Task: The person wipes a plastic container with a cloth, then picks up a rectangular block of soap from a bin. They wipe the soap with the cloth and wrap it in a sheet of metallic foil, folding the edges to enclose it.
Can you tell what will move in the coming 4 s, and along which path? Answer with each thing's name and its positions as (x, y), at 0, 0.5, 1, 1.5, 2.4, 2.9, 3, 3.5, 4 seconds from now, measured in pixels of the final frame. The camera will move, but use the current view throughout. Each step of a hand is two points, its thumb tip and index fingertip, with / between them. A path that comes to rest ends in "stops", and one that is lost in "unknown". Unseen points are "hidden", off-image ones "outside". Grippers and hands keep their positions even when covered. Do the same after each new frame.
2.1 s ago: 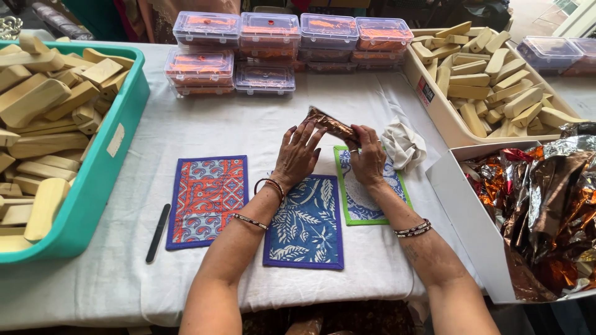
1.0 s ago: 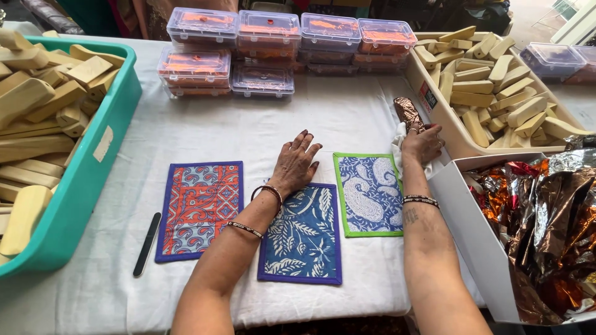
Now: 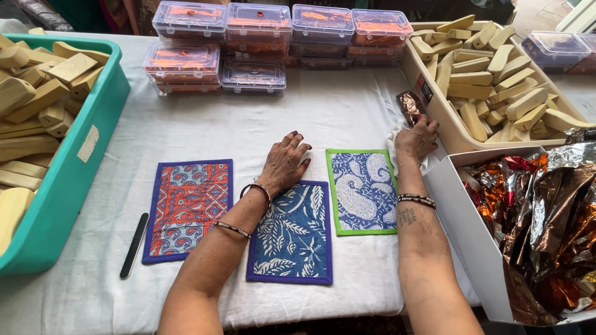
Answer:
copper foil-wrapped soap bar: (413, 111) (417, 115) (416, 127) stops
copper and silver foil sheet: hidden hidden (543, 210) (543, 210) (548, 202) (477, 162) (435, 154) (329, 132) (321, 133)
left hand: (309, 161)/(307, 147) (309, 162)/(308, 149) (308, 162)/(307, 150) (307, 161)/(305, 150) (306, 160)/(304, 151) (305, 159)/(304, 151) (305, 160)/(304, 152) (307, 163)/(305, 150) (304, 143)/(281, 119)
right hand: (409, 132)/(418, 119) (405, 122)/(420, 115) (376, 129)/(384, 129) (367, 150)/(377, 139) (537, 231)/(565, 221) (493, 215)/(493, 206) (441, 197)/(440, 188) (333, 165)/(334, 152) (342, 152)/(339, 147)

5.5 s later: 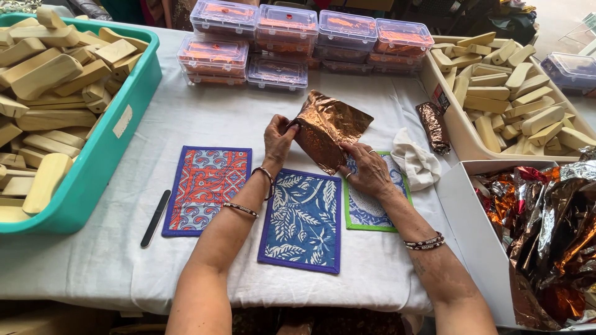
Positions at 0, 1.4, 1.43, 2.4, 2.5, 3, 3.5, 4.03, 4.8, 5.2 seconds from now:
copper and silver foil sheet: (330, 128) (318, 131) (318, 131) (316, 126) (316, 126) (315, 128) (321, 129) (316, 133) (318, 129) (316, 134)
left hand: (297, 126)/(294, 126) (327, 162)/(332, 162) (327, 163)/(332, 162) (327, 162)/(330, 156) (326, 162)/(331, 155) (325, 174)/(327, 160) (184, 107)/(183, 102) (21, 153)/outside outside (11, 115)/outside
right hand: (341, 170)/(343, 143) (371, 144)/(381, 129) (372, 145)/(380, 130) (331, 176)/(333, 151) (329, 180)/(331, 157) (331, 170)/(327, 161) stops

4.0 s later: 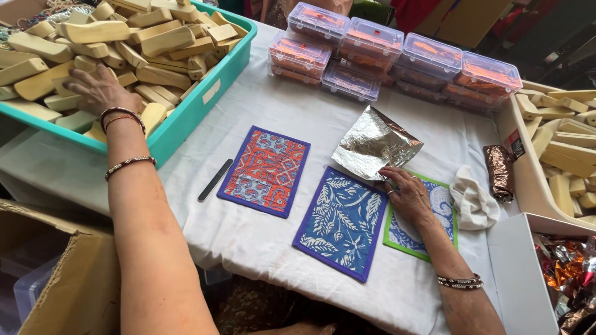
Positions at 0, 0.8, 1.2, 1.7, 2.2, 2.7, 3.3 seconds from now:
copper and silver foil sheet: (375, 144) (378, 141) (375, 145) (375, 148) (376, 142) (388, 150) (391, 134)
pale yellow soap block: (80, 84) (108, 72) (121, 61) (132, 65) (127, 18) (377, 135) (392, 162)
left hand: (132, 99)/(95, 62) (87, 50)/(76, 45) (135, 67)/(116, 46) (149, 83)/(132, 57) (130, 57)/(122, 48) (358, 133)/(361, 127) (373, 168)/(380, 163)
right hand: (385, 185)/(380, 172) (385, 182)/(380, 171) (384, 183)/(380, 172) (386, 185)/(381, 174) (385, 182)/(380, 171) (387, 184)/(387, 174) (394, 176)/(397, 154)

